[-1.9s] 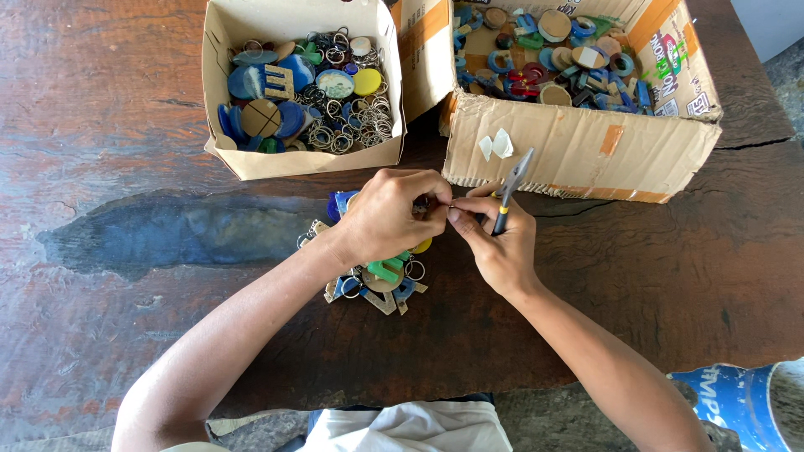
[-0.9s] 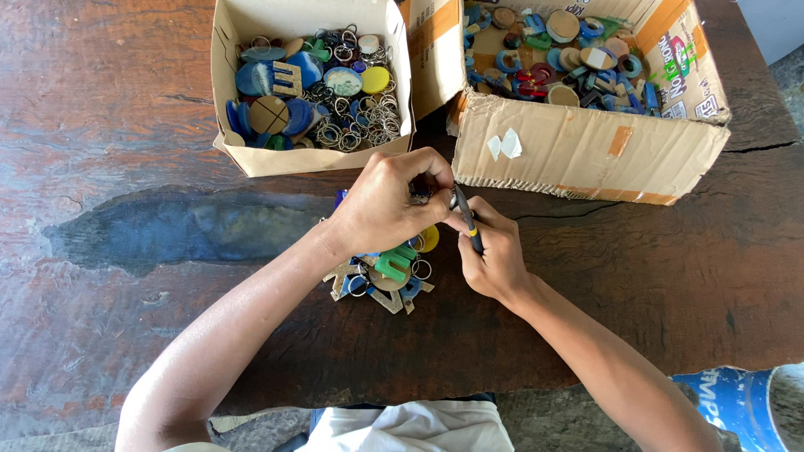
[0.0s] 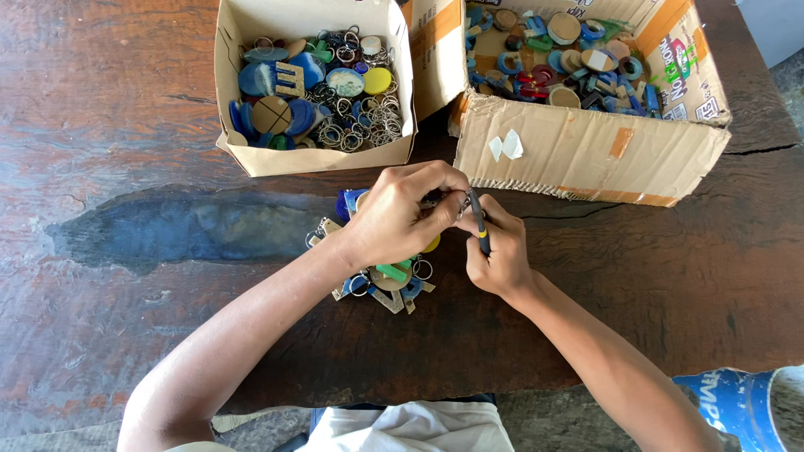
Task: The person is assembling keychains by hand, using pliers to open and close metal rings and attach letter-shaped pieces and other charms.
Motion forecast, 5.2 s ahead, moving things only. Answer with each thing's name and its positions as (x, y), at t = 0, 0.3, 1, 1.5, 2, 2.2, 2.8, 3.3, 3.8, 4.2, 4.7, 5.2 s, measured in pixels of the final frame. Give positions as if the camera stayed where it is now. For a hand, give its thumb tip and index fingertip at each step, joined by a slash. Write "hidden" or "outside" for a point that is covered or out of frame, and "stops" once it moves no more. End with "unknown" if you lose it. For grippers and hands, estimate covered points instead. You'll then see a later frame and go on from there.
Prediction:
pliers with black and yellow handles: (479, 221) (476, 221) (468, 226) (472, 221) (472, 219) (473, 220) (482, 216) (482, 217) (481, 208) (481, 209) (484, 219) (503, 181)
blue letter keychain: (433, 198) (431, 198) (419, 180) (449, 198) (452, 199) (454, 199) (461, 199) (465, 222) (463, 216) (461, 219) (467, 221) (367, 240)
left hand: (457, 193)/(463, 196) (458, 192)/(462, 193) (416, 177)/(438, 114) (471, 222)/(478, 140) (469, 227)/(484, 147) (471, 219)/(484, 153) (454, 180)/(461, 164) (460, 202)/(467, 190) (450, 200)/(458, 190) (454, 195)/(460, 189) (455, 198)/(457, 194) (393, 208)/(400, 214)
right hand: (476, 224)/(447, 228) (475, 229)/(447, 228) (466, 234)/(432, 238) (462, 243)/(436, 245) (457, 245)/(437, 256) (456, 247)/(460, 256) (475, 227)/(441, 226) (485, 214)/(482, 227) (489, 199)/(466, 170) (491, 208)/(465, 180) (493, 219)/(492, 236) (497, 205)/(476, 171)

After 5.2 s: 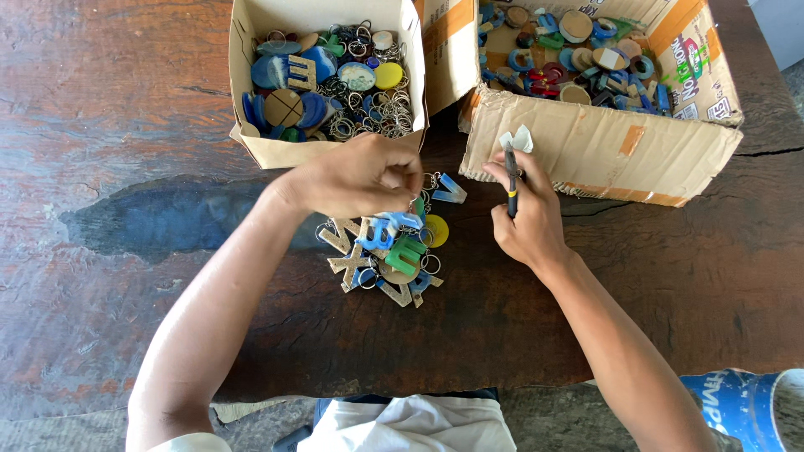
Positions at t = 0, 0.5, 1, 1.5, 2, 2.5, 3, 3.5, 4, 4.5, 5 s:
pliers with black and yellow handles: (511, 178) (490, 189) (481, 192) (478, 188) (475, 188) (462, 195) (460, 197) (466, 195) (464, 196) (523, 186) (523, 190)
wood and blue resin letter D charm: hidden hidden hidden hidden hidden hidden hidden hidden (549, 92) (501, 122) (493, 135)
left hand: (403, 203)/(410, 208) (410, 212)/(412, 212) (390, 105)/(398, 99) (378, 94)/(383, 98) (412, 37)/(405, 49) (495, 23)/(491, 5) (532, 67)/(526, 73) (512, 69)/(509, 68) (529, 91)/(539, 95) (491, 129)/(502, 129) (479, 144)/(494, 144)
right hand: (505, 203)/(485, 168) (492, 209)/(472, 179) (483, 214)/(464, 184) (480, 208)/(475, 197) (483, 210)/(465, 183) (470, 211)/(469, 199) (472, 215)/(465, 195) (477, 211)/(467, 194) (471, 216)/(465, 200) (461, 216)/(460, 198) (465, 214)/(470, 217)

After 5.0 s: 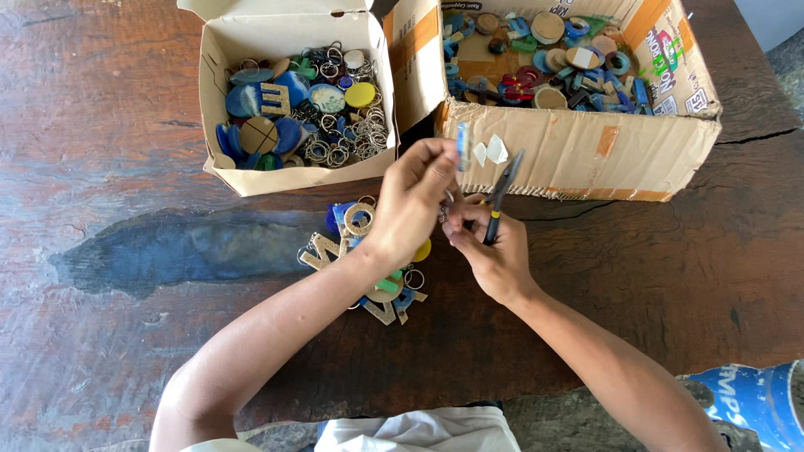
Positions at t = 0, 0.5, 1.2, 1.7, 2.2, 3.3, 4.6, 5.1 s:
pliers with black and yellow handles: (499, 197) (510, 197) (511, 199) (514, 197) (507, 199) (460, 215) (468, 216) (449, 247)
wood and blue resin letter D charm: (462, 146) (431, 155) (436, 187) (430, 211) (427, 214) (408, 188) (423, 208) (402, 218)
metal key ring with chain: (446, 207) (426, 196) (444, 227) (457, 225) (454, 217) hidden (435, 205) (415, 246)
left hand: (448, 157)/(465, 154) (420, 164)/(433, 161) (431, 178)/(437, 188) (448, 218)/(452, 207) (447, 220)/(447, 214) (436, 184)/(436, 182) (433, 181)/(437, 190) (427, 182)/(435, 184)
right hand: (443, 225)/(449, 228) (455, 215)/(456, 212) (454, 217)/(456, 212) (461, 211)/(463, 210) (458, 214)/(457, 209) (455, 232)/(431, 232) (473, 215)/(470, 227) (442, 242)/(467, 264)

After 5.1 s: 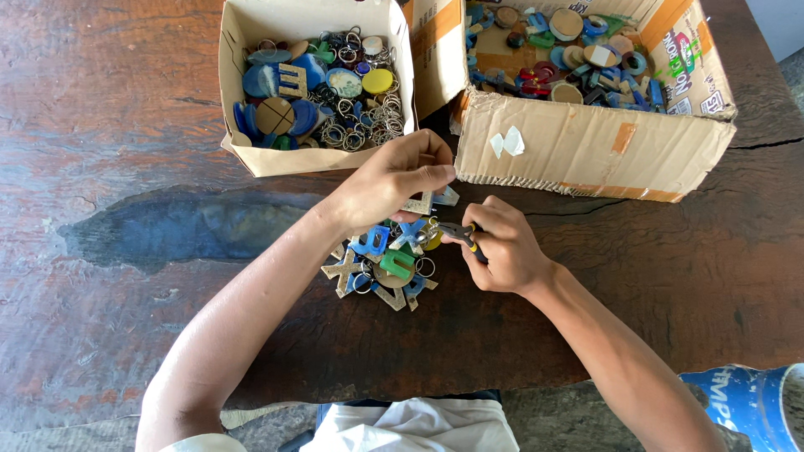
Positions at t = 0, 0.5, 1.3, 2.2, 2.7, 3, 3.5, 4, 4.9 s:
pliers with black and yellow handles: (462, 236) (456, 243) (469, 203) (470, 201) (474, 198) (474, 203) (476, 208) stops
wood and blue resin letter D charm: (418, 203) (417, 220) (423, 189) (442, 194) (426, 183) (437, 192) (454, 207) (453, 205) (449, 211)
metal key ring with chain: (428, 234) (422, 242) (443, 186) (453, 190) (456, 190) (458, 192) (461, 199) stops
left hand: (446, 168)/(453, 171) (456, 198)/(457, 199) (435, 165)/(443, 168) (446, 173)/(453, 169) (453, 173)/(456, 172) (452, 176)/(457, 175) (452, 182)/(456, 179) (453, 179)/(455, 179) (459, 186)/(459, 184)
right hand: (455, 231)/(479, 254) (450, 243)/(476, 263) (472, 213)/(483, 232) (466, 215)/(464, 207) (465, 217)/(461, 197) (468, 219)/(451, 208) (462, 229)/(451, 228) (468, 229)/(453, 213) (476, 230)/(451, 231)

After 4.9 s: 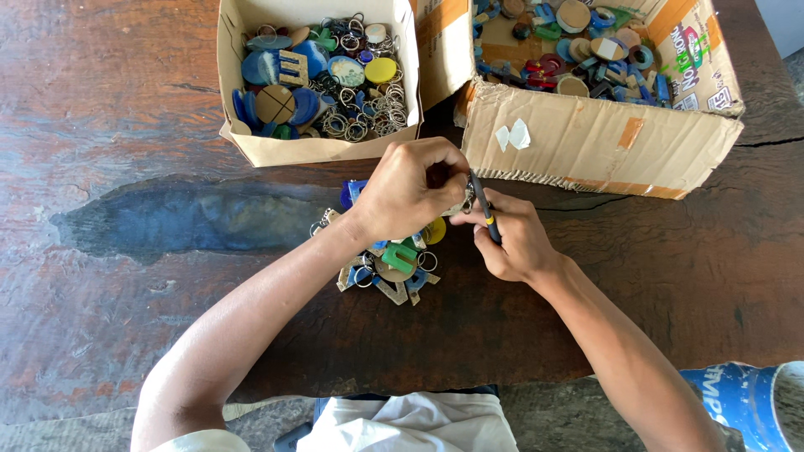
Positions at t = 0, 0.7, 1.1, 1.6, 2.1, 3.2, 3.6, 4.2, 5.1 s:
pliers with black and yellow handles: (484, 205) (489, 206) (489, 206) (487, 206) (493, 200) (477, 198) (477, 199) (467, 195) (453, 204)
wood and blue resin letter D charm: (454, 205) (453, 229) (452, 228) (453, 202) hidden (370, 199) stops
metal key ring with chain: (467, 197) (477, 210) (475, 217) (471, 190) hidden (383, 181) stops
left hand: (465, 179)/(464, 177) (474, 200)/(477, 206) (471, 201)/(475, 207) (464, 173)/(468, 169) (436, 202)/(426, 204) (331, 57)/(350, 37) (346, 48)/(348, 48) outside (493, 28)/(491, 27)
right hand: (480, 224)/(454, 225) (484, 213)/(484, 209) (490, 214)/(477, 197) (481, 223)/(468, 212) (485, 220)/(459, 200) (472, 213)/(451, 192) (470, 210)/(450, 191) (465, 212)/(448, 191) (455, 215)/(456, 203)

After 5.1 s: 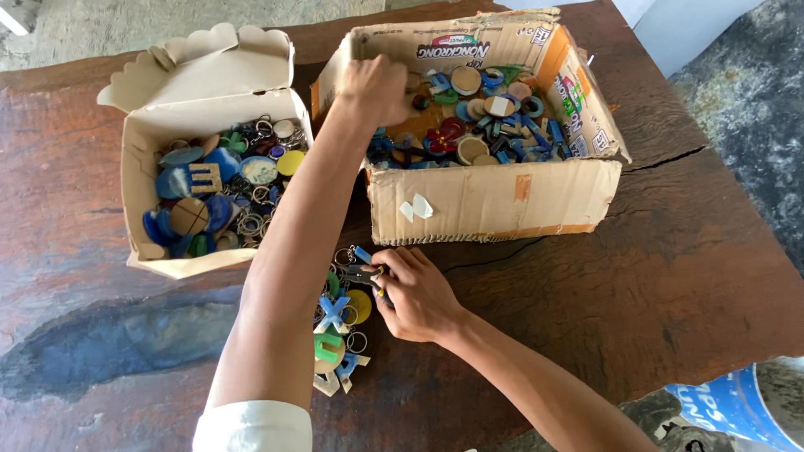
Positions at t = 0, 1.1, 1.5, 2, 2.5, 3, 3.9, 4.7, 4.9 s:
pliers with black and yellow handles: (372, 279) (439, 238) (457, 236) (452, 241) (472, 241) (456, 244) (403, 270) (395, 278) (397, 280)
blue and white resin letter charm: hidden (408, 152) (420, 211) (406, 225) (350, 257) (355, 272) (344, 282) (335, 290) (333, 292)
metal key ring with chain: hidden (379, 190) (403, 249) (403, 253) (392, 255) (380, 272) (359, 263) stops
left hand: (389, 105)/(388, 104) (385, 155)/(396, 150) (398, 212)/(412, 204) (386, 230)/(400, 222) (334, 240)/(351, 247) (344, 253)/(365, 252) (358, 258)/(358, 253) (349, 263)/(351, 264) (350, 265)/(350, 270)
right hand: (376, 289)/(375, 278) (396, 256)/(385, 238) (397, 252)/(400, 249) (399, 255)/(401, 256) (410, 254)/(410, 248) (399, 269)/(400, 263) (396, 285)/(371, 276) (400, 292)/(398, 313) (401, 291)/(401, 312)

